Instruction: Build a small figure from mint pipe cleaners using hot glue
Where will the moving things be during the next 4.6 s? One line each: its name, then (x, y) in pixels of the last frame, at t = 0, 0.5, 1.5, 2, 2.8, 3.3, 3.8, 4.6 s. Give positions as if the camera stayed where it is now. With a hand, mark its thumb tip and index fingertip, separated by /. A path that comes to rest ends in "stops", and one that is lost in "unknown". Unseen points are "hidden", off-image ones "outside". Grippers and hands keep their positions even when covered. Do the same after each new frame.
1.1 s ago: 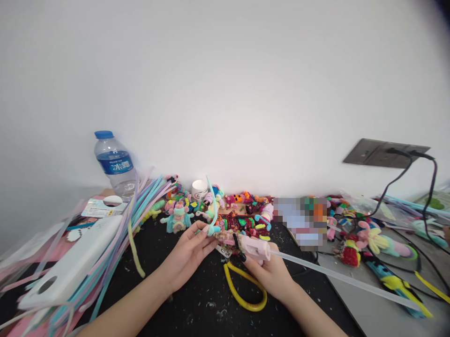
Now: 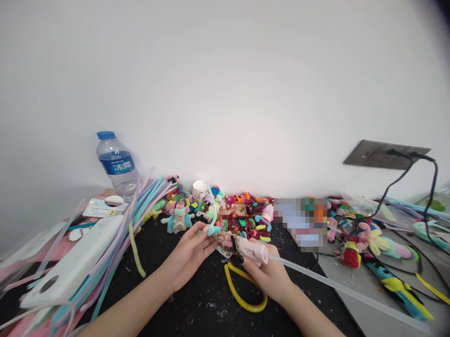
coiled mint pipe cleaner: (213, 229) (214, 233) (209, 227) (225, 240) (219, 237) (219, 238) (227, 246) (226, 255)
pink hot glue gun: (252, 249) (255, 243) (258, 239) (253, 226) stops
left hand: (210, 229)/(209, 227) (213, 232)/(211, 231) (207, 226)/(204, 225) (220, 247)/(219, 250) (215, 233)/(212, 236) (215, 234)/(212, 239) (227, 256)/(220, 247) (224, 260)/(228, 256)
right hand: (244, 256)/(240, 257) (246, 250)/(240, 247) (252, 244)/(249, 241) (257, 238)/(257, 218) (237, 261)/(228, 256) (229, 268)/(217, 255) (243, 252)/(240, 254) (242, 253)/(240, 258)

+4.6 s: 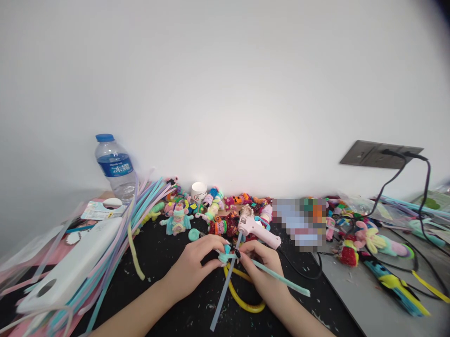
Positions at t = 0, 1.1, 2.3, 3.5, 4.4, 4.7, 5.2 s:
coiled mint pipe cleaner: (225, 256) (218, 239) (223, 244) (224, 246) (228, 251) stops
left hand: (223, 260)/(227, 256) (216, 239)/(209, 240) (220, 242)/(220, 237) (221, 241)/(219, 240) (226, 249)/(224, 246) (229, 255)/(227, 247) (226, 252)/(226, 247)
right hand: (241, 253)/(239, 258) (234, 265)/(223, 256) (243, 249)/(240, 252) (232, 264)/(227, 269) (243, 254)/(238, 259) (243, 252)/(240, 259) (245, 248)/(242, 257)

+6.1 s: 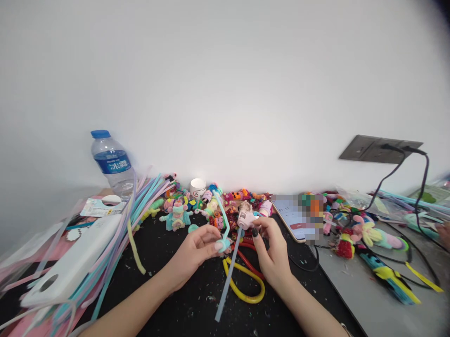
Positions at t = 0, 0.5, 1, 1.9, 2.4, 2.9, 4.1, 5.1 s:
coiled mint pipe cleaner: (224, 243) (217, 231) (213, 228) stops
pink hot glue gun: (251, 219) (251, 220) (255, 239) (253, 239) (249, 242) (252, 241) (250, 243) (253, 240)
left hand: (222, 243)/(221, 239) (214, 233)/(212, 229) (209, 226)/(208, 224) (209, 227)/(208, 224) (206, 224)/(205, 221) (208, 227)/(207, 224) (207, 225)/(206, 222) (209, 227)/(209, 226)
right hand: (256, 234)/(252, 225) (257, 230)/(257, 215) (241, 246)/(238, 245) (239, 246)/(238, 249) (238, 250)/(239, 253) (240, 247)/(243, 251) (240, 250)/(244, 257) (241, 246)/(239, 245)

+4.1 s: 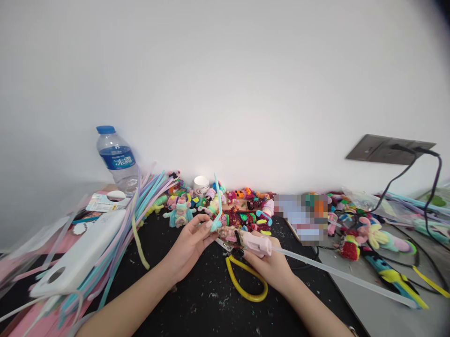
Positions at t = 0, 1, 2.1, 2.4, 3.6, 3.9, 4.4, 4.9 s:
coiled mint pipe cleaner: (216, 225) (217, 227) (218, 227) (218, 227) (218, 228) (218, 228) (220, 229) (221, 233)
pink hot glue gun: (255, 242) (258, 240) (262, 237) (262, 237) (265, 235) (267, 235) (268, 235) (271, 232)
left hand: (211, 223)/(210, 220) (213, 225)/(213, 224) (213, 225)/(213, 223) (213, 225)/(213, 223) (213, 225)/(213, 224) (213, 225)/(213, 224) (214, 226)/(214, 226) (217, 229)/(217, 229)
right hand: (244, 248)/(248, 255) (245, 245)/(243, 244) (248, 241)/(249, 247) (248, 241)/(248, 243) (251, 239)/(247, 232) (252, 239)/(247, 230) (252, 238)/(247, 231) (257, 233)/(254, 232)

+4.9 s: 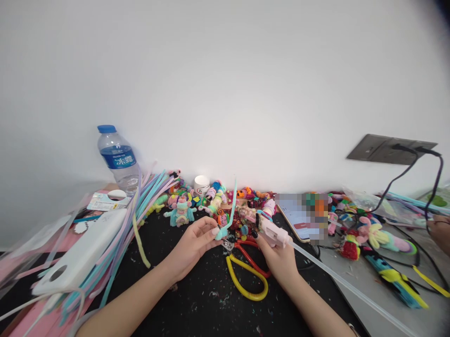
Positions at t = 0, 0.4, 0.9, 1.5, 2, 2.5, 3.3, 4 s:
coiled mint pipe cleaner: (222, 232) (220, 228) (232, 249) (223, 233) (225, 236) (226, 236) (226, 241) (226, 236)
pink hot glue gun: (272, 231) (259, 212) (257, 219) stops
left hand: (218, 228)/(218, 228) (216, 225)/(216, 225) (232, 250)/(232, 250) (220, 228)/(219, 229) (222, 230)/(221, 230) (225, 233)/(222, 227) (225, 246)/(228, 236) (224, 236)/(221, 230)
right hand: (258, 233)/(255, 231) (262, 226)/(264, 209) (252, 241)/(250, 227) (242, 247)/(236, 247) (229, 257)/(224, 256) (246, 242)/(240, 244) (246, 243)/(238, 242) (242, 247)/(236, 247)

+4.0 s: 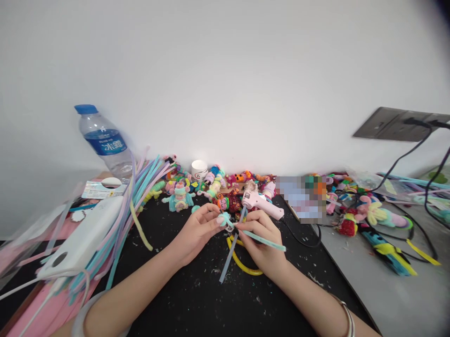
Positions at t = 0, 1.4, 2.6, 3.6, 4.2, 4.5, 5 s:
coiled mint pipe cleaner: (225, 219) (228, 226) (226, 219) (234, 233) (231, 226) (230, 225) (232, 228)
left hand: (223, 218)/(220, 213) (229, 233)/(227, 225) (223, 217)/(220, 213) (235, 235)/(231, 223) (230, 226)/(227, 223) (229, 224)/(225, 224) (231, 225)/(230, 222)
right hand: (242, 229)/(235, 228) (248, 225)/(245, 232) (233, 233)/(228, 238) (247, 228)/(246, 240) (240, 238)/(236, 243) (235, 238)/(231, 241) (242, 233)/(241, 242)

